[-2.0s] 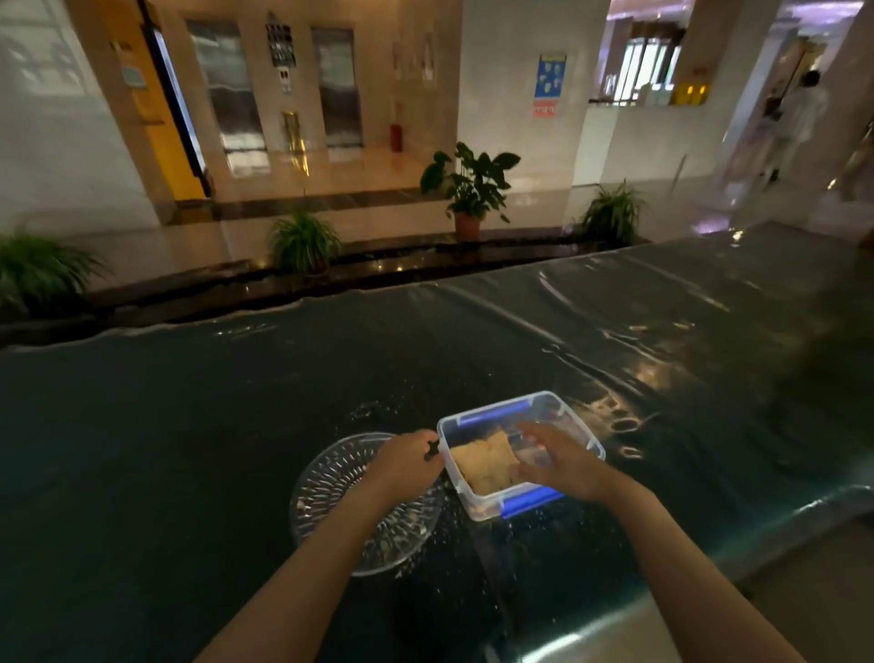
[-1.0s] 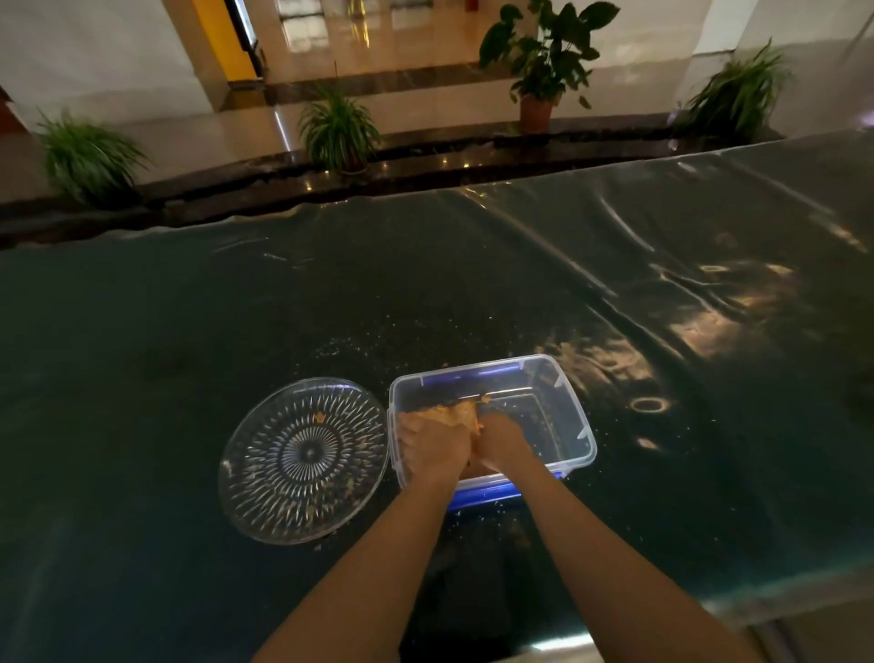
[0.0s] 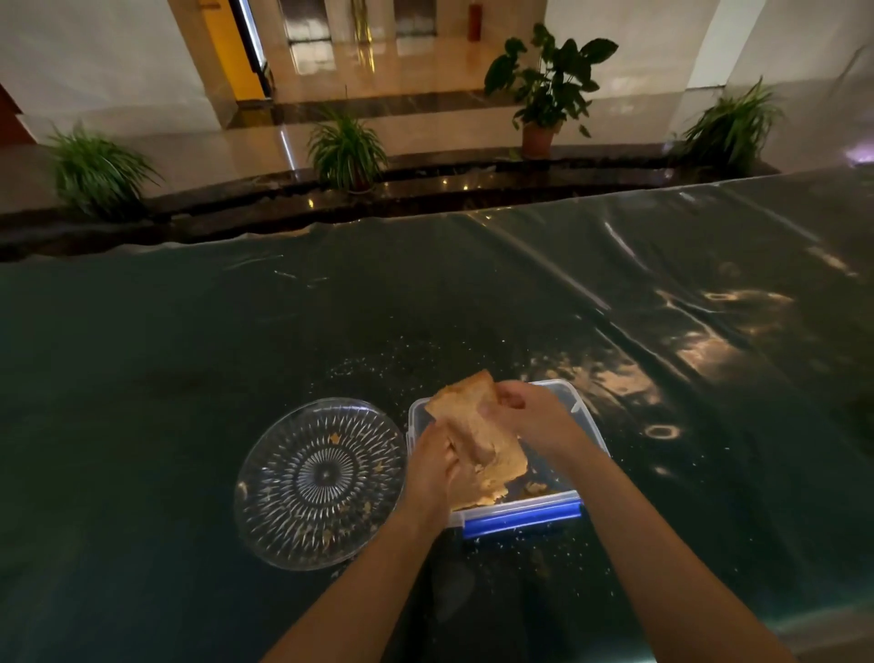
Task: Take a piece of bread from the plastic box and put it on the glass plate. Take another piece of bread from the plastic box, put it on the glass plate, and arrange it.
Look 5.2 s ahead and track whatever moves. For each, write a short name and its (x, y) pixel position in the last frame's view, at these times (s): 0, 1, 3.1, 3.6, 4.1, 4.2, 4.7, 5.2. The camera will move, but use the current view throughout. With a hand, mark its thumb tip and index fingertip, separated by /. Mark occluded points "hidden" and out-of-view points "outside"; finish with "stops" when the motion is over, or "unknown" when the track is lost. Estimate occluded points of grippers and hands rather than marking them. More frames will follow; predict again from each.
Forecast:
slice of brown bread: (467, 414) (321, 428) stops
slice of brown bread: (497, 472) (497, 472) (472, 467) (482, 473) (486, 436) (481, 424) (397, 419) (347, 439)
left hand: (447, 423)/(449, 421) (294, 425)/(300, 429) unknown
right hand: (477, 400)/(477, 396) (334, 414)/(342, 406) (494, 444)/(492, 448) (505, 434)/(502, 449) (509, 411)/(504, 416) (506, 399)/(499, 405) (409, 388)/(413, 384) (342, 420)/(354, 410)

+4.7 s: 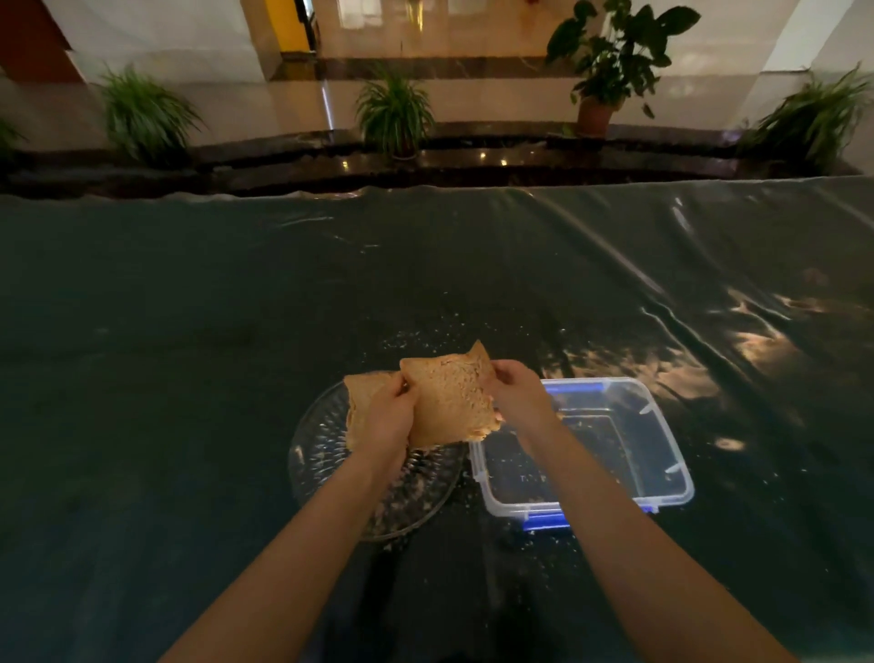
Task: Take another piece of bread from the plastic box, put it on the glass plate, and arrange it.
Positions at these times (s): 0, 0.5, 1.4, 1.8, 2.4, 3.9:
slice of brown bread: (449, 398) (378, 404) (371, 404) (371, 405) (370, 404) (371, 432)
left hand: (416, 386)/(419, 374) (352, 398)/(359, 384) (348, 404)/(329, 390) (352, 401)/(343, 391) (361, 401)/(345, 379) (356, 436)/(344, 412)
right hand: (481, 371)/(481, 366) (403, 395)/(413, 385) (411, 411)/(411, 416) (396, 411)/(409, 411) (385, 399)/(409, 382) (398, 425)/(412, 403)

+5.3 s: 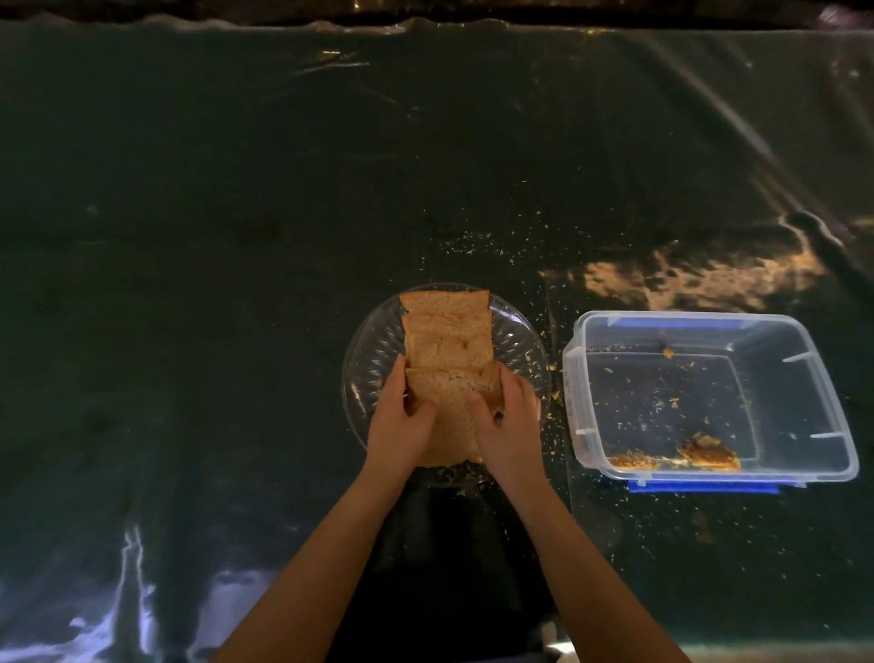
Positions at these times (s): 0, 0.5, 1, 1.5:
left hand: (434, 387)/(405, 348) (436, 354)/(407, 326) (437, 347)/(406, 317) (418, 389)/(395, 353)
right hand: (472, 392)/(497, 361) (480, 356)/(483, 331) (486, 342)/(484, 321) (489, 377)/(499, 353)

